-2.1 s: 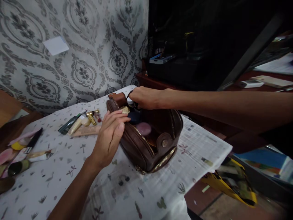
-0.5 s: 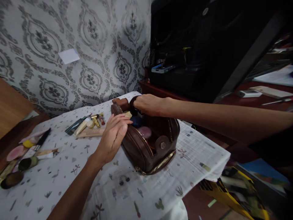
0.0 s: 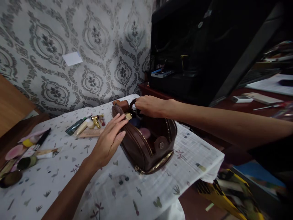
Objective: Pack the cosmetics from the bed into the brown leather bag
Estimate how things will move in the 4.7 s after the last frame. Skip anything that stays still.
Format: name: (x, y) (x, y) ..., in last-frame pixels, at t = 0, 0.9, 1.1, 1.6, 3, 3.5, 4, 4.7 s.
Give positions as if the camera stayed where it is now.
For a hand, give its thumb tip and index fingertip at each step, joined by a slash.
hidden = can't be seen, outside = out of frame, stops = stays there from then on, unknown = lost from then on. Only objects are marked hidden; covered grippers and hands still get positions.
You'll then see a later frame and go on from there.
left hand: (124, 131)/(129, 121) (86, 151)/(88, 144) (84, 152)/(86, 145) (97, 135)/(97, 127) (58, 138)/(57, 134) (44, 145)/(51, 140) (46, 156)/(52, 153) (61, 151)/(64, 146)
right hand: (140, 109)/(139, 110) (145, 123)/(149, 129) (130, 146)/(139, 153) (85, 153)/(87, 153) (84, 164)/(82, 155) (85, 164)/(84, 153) (86, 164)/(85, 155) (86, 165)/(85, 156)

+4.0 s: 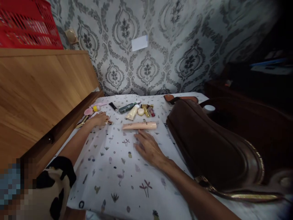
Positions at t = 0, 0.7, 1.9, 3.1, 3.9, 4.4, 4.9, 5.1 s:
small jar with yellow lid: (96, 108) (96, 108) (96, 108) (96, 108) (111, 107) (112, 107) (113, 114) (112, 113)
left hand: (104, 123)/(106, 122) (116, 123)/(117, 121) (139, 126)/(138, 122) (116, 110)/(115, 108) (108, 109)/(107, 104) (112, 106)/(111, 104) (112, 108)/(112, 112) (115, 114)/(112, 114)

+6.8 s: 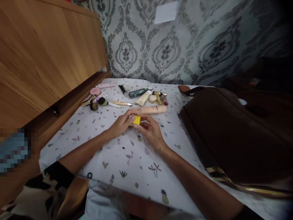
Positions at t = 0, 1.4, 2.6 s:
small jar with yellow lid: (136, 120) (137, 120) (142, 129)
left hand: (134, 116)/(137, 115) (133, 112)/(133, 119) (142, 134)/(139, 121)
right hand: (133, 124)/(137, 118) (140, 119)/(142, 114) (143, 113)/(138, 127)

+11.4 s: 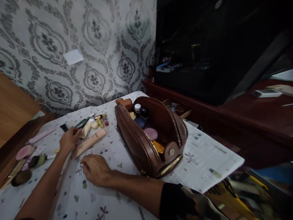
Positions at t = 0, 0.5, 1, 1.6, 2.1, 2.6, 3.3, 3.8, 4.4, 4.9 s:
dark green bottle: (81, 124) (82, 124) (73, 127) (59, 135) (63, 138) (55, 157) (53, 170) stops
white and gold makeup brush: (52, 155) (52, 155) (52, 155) (52, 155) (52, 155) (52, 155) (52, 155) (49, 151) (49, 146) (50, 143)
left hand: (80, 129)/(78, 131) (80, 126)/(77, 129) (72, 130)/(67, 131) (58, 139)/(57, 144) (65, 139)/(62, 145) (52, 165)/(49, 161) (56, 156)/(61, 154) (54, 151)/(57, 148) (50, 148)/(52, 147) (50, 140)/(50, 142)
right hand: (83, 167)/(79, 164) (84, 166)/(78, 167) (88, 161)/(82, 150) (90, 159)/(83, 152) (90, 159)/(84, 154) (90, 159)/(84, 155) (89, 159)/(84, 156) (89, 159)/(84, 157) (89, 160)/(84, 159) (88, 161)/(83, 161)

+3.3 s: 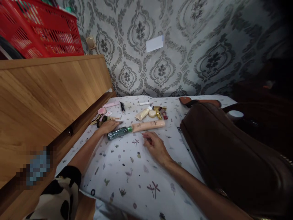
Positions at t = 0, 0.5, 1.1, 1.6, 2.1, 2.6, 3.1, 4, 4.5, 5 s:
dark green bottle: (119, 133) (119, 133) (119, 133) (119, 133) (119, 133) (119, 133) (126, 141) (123, 142) stops
slim black cosmetic tube: (123, 107) (123, 107) (123, 107) (123, 107) (122, 105) (122, 106) (122, 106) (135, 108) (145, 108) (145, 108)
white and gold makeup brush: (116, 119) (116, 117) (115, 114) (115, 112) stops
left hand: (118, 123)/(120, 124) (117, 119)/(118, 118) (114, 116)/(115, 116) (115, 110)/(114, 112) (124, 110)/(125, 107) (119, 112)/(119, 109) (132, 147)/(129, 134) (132, 113)/(130, 113) (134, 111)/(134, 110) (129, 124)/(127, 121)
right hand: (145, 140)/(141, 135) (145, 140)/(141, 135) (146, 140)/(141, 137) (145, 141)/(140, 138) (145, 141)/(140, 139) (145, 141)/(139, 140) (144, 135)/(144, 127) (145, 138)/(144, 130) (145, 139)/(143, 131) (144, 139)/(143, 132)

